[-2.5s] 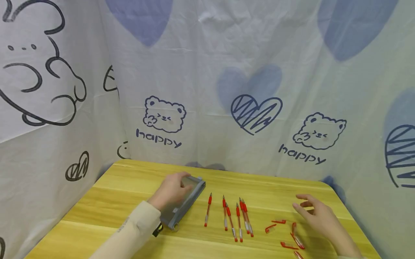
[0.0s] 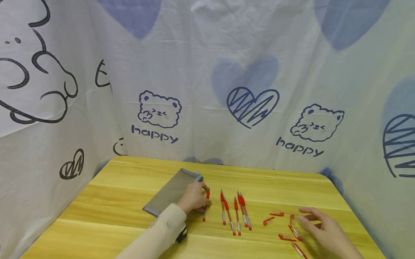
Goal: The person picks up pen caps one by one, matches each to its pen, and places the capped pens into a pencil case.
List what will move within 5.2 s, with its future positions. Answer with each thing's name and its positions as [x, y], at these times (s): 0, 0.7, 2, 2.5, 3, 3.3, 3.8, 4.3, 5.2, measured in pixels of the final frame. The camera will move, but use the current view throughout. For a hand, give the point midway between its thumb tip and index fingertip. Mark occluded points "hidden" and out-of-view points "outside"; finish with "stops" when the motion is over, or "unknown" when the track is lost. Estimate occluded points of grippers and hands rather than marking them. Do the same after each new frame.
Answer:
red gel pen: [206, 205] [206, 205] [200, 214] [198, 217] [199, 217] [199, 217] [199, 218] [200, 220] [205, 224]
clear pen cap with red clip: [292, 221] [292, 221] [292, 221] [291, 221] [293, 222] [296, 223] [297, 223] [295, 218] [278, 206]
left hand: [209, 193] [208, 194] [203, 203] [203, 204] [203, 204] [203, 205] [203, 206] [205, 207] [211, 212]
right hand: [291, 208] [294, 210] [290, 212] [289, 214] [288, 213] [289, 213] [289, 212] [289, 206] [274, 194]

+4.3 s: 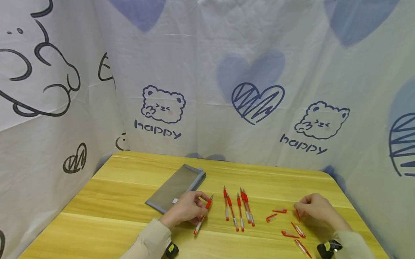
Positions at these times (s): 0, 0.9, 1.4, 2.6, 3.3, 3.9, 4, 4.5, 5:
red gel pen: [204, 215] [209, 220] [211, 218] [215, 219] [219, 221] [220, 220] stops
clear pen cap with red clip: [298, 215] [281, 202] [277, 198] [263, 196] [254, 200] [245, 203] [244, 203] [243, 204] [241, 204]
left hand: [208, 203] [215, 208] [218, 206] [220, 210] [223, 212] stops
right hand: [292, 203] [277, 191] [275, 187] [262, 185] [254, 189] [246, 193] [245, 194] [243, 194] [240, 197]

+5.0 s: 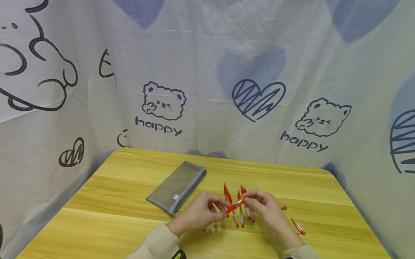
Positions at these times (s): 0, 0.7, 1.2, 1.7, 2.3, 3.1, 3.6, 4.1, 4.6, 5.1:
red gel pen: [222, 216] [224, 216] [226, 216] [227, 217] [230, 217] [206, 203] [201, 206] [200, 207] stops
clear pen cap with red clip: [241, 201] [240, 202] [241, 202] [240, 202] [242, 200] [211, 186] [204, 190] stops
left hand: [226, 208] [225, 211] [227, 211] [227, 212] [228, 210] [206, 197] [202, 201] [201, 201] [201, 198] [204, 196]
right hand: [241, 194] [240, 193] [240, 192] [239, 193] [241, 190] [261, 179] [265, 178] [266, 177] [269, 177] [273, 177]

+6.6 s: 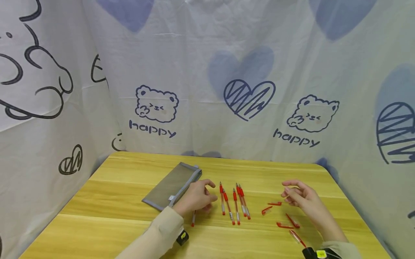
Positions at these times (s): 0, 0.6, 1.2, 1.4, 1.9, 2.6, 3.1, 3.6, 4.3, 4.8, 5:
right hand: [277, 183] [277, 181] [277, 181] [277, 181] [277, 182] [278, 182] [278, 179] [279, 180] [282, 183] [283, 194] [284, 196]

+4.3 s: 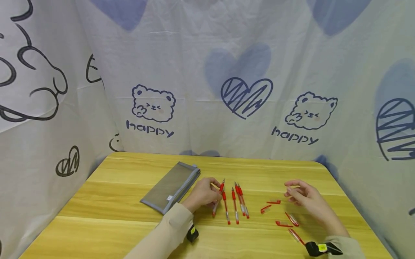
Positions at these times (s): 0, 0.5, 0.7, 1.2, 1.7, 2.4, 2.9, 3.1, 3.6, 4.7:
red gel pen: [219, 198] [219, 199] [219, 199] [217, 201] [215, 203] [212, 205] stops
clear pen cap with red clip: [292, 219] [292, 219] [292, 219] [292, 219] [292, 219] [291, 219] [290, 219] [290, 219] [288, 218] [289, 212]
left hand: [219, 190] [220, 192] [220, 192] [218, 193] [216, 195] [213, 196] stops
right hand: [280, 184] [281, 194] [283, 197] [290, 207] [291, 212] [288, 215] [289, 215] [289, 214] [288, 213] [288, 210]

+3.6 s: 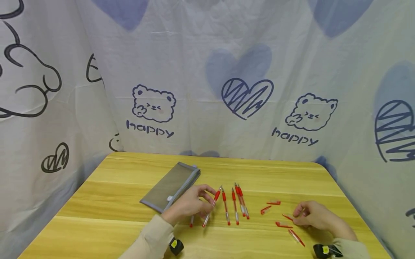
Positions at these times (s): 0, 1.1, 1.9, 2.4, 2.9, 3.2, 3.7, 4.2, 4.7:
red gel pen: [213, 206] [213, 207] [214, 207] [215, 206] [216, 207] [218, 207] [219, 210] stops
clear pen cap with red clip: [289, 218] [290, 212] [288, 191] [284, 187] [280, 187] [276, 189] [269, 190] [260, 192] [255, 194]
left hand: [214, 198] [215, 198] [216, 198] [217, 199] [219, 200] [219, 201] [221, 203] stops
right hand: [289, 214] [289, 211] [286, 186] [285, 181] [281, 180] [276, 181] [268, 182] [261, 183] [255, 185]

